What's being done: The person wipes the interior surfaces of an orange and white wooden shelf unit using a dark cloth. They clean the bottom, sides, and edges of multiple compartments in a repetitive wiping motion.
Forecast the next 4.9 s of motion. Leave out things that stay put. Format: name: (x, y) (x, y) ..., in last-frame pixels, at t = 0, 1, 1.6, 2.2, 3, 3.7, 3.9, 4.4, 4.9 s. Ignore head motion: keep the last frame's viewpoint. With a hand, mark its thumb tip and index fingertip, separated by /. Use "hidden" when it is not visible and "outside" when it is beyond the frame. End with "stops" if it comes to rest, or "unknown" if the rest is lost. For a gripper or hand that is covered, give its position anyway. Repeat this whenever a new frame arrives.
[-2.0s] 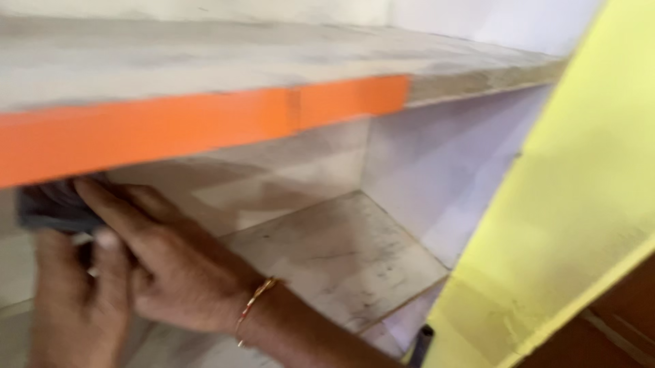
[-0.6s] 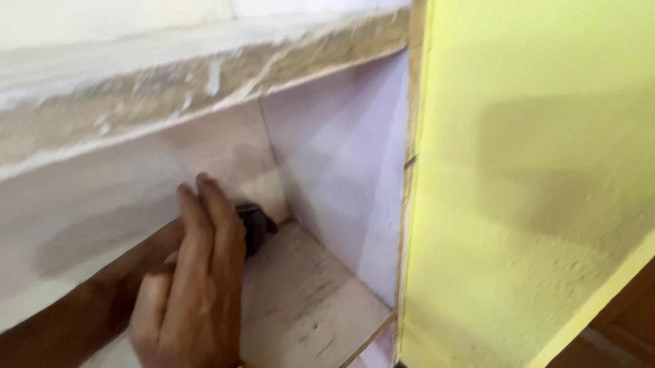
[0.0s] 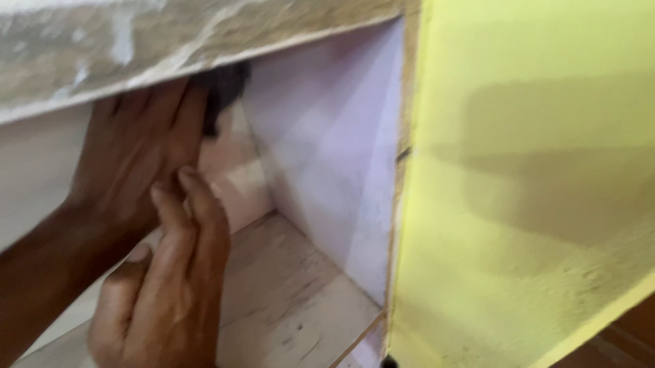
dark grey cloth: (220, 92) (27, 324) outside outside outside outside outside hidden hidden
left hand: (172, 210)/(206, 156) (76, 345)/(83, 309) outside outside outside outside outside outside outside
right hand: (150, 255)/(170, 180) (10, 355)/(28, 320) outside outside outside outside outside unknown

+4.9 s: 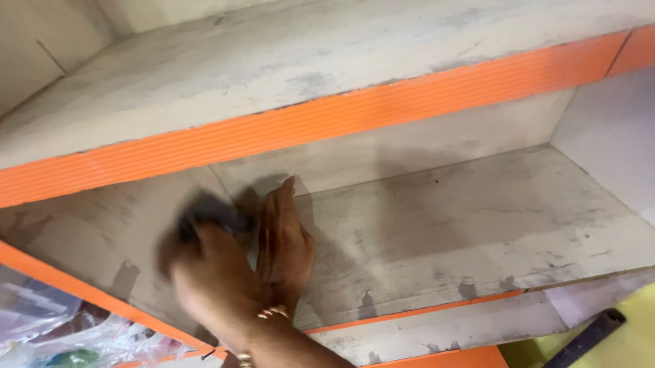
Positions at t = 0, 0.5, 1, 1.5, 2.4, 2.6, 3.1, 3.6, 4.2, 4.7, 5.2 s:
dark grey cloth: (210, 217) (221, 218) (232, 220) (313, 225) (257, 200) (238, 265) (261, 217) (297, 210) (388, 224) (493, 178) (476, 178)
left hand: (287, 218)/(290, 173) (286, 232)/(290, 196) (295, 285)/(308, 282) (332, 235)/(334, 210) (283, 221)/(271, 202) (273, 276)/(247, 249) (300, 242)/(287, 213) (322, 225)/(320, 197) (369, 217)/(377, 186) (370, 243)/(379, 194) (378, 240)/(378, 191)
right hand: (166, 256)/(143, 252) (122, 187)/(126, 176) (307, 215)/(315, 210) (362, 216)/(347, 196) (350, 235)/(336, 216) (344, 227)/(332, 210) (399, 205)/(387, 190) (410, 200)/(403, 176) (401, 219)/(399, 199) (455, 190)/(466, 162) (440, 210)/(440, 185)

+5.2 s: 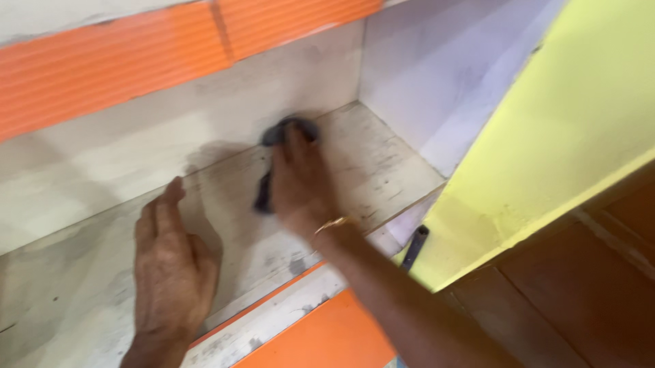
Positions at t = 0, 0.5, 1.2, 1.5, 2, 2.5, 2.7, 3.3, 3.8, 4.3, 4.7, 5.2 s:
dark grey cloth: (287, 143) (346, 162) (402, 146) (364, 127) (365, 146) (333, 192) (356, 153) (367, 129) (401, 95) (367, 137) (459, 93) (402, 110)
left hand: (191, 239)/(173, 182) (194, 220)/(200, 184) (318, 191)/(330, 170) (325, 180)/(331, 161) (324, 178)/(328, 165) (313, 163)/(294, 138) (315, 159)/(298, 137) (363, 155)/(353, 138) (410, 99)/(387, 95) (364, 157)/(352, 142) (442, 118)/(426, 39) (404, 112)/(389, 83)
right hand: (266, 184)/(261, 157) (313, 198)/(327, 171) (396, 179)/(389, 156) (360, 148)/(354, 126) (385, 171)/(366, 142) (333, 192)/(311, 173) (365, 175)/(341, 157) (402, 150)/(389, 126) (377, 139)/(382, 103) (394, 145)/(384, 91) (373, 171)/(360, 131) (376, 175)/(362, 147)

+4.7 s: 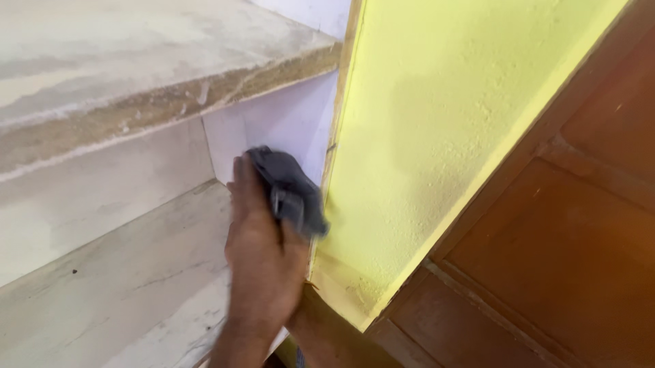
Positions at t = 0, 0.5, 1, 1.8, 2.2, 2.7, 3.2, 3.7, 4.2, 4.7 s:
dark grey cloth: (287, 191) (254, 196) (266, 167) (259, 144) (286, 183) (220, 197) (248, 138) (262, 129) (265, 212) (255, 174)
left hand: (277, 214)/(240, 144) (256, 198)/(237, 170) (271, 194)/(248, 160) (265, 140)/(249, 111) (283, 227)/(256, 179) (219, 216)/(232, 204) (225, 261)/(212, 209) (209, 262)/(204, 220) (209, 254)/(212, 223) (215, 253)/(207, 218)
right hand: (234, 259)/(217, 216) (241, 261)/(226, 230) (238, 261)/(225, 238) (234, 252)/(228, 237) (225, 254)/(220, 246) (229, 235)/(218, 195) (237, 200)/(215, 172) (282, 211)/(270, 169) (287, 249)/(289, 247) (256, 222)/(246, 193)

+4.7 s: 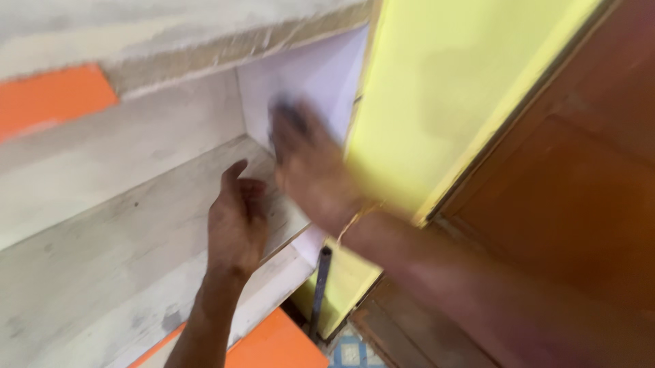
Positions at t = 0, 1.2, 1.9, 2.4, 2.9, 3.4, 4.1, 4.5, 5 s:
dark grey cloth: (287, 121) (147, 294) (101, 235) (153, 112) (158, 138) (227, 96) hidden hidden (231, 81)
left hand: (250, 196)/(242, 164) (101, 261)/(70, 209) (83, 234)/(83, 223) (158, 133)/(154, 85) (205, 140)/(211, 106) (263, 161)/(272, 129) (260, 164)/(273, 130) (260, 162)/(276, 128) (241, 163)/(261, 128)
right hand: (288, 164)/(279, 139) (178, 306)/(134, 297) (130, 208)/(105, 157) (170, 139)/(161, 98) (184, 127)/(182, 93) (188, 127)/(194, 93) (169, 119)/(188, 94) (173, 120)/(195, 83) (185, 119)/(205, 87)

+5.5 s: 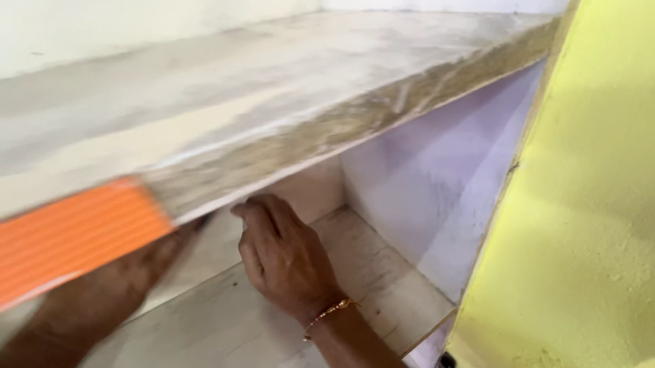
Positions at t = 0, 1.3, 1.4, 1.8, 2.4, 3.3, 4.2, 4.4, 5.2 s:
dark grey cloth: (203, 222) outside outside outside hidden hidden hidden hidden hidden
left hand: (139, 251)/(164, 196) outside outside outside unknown
right hand: (237, 224)/(230, 201) outside outside outside unknown

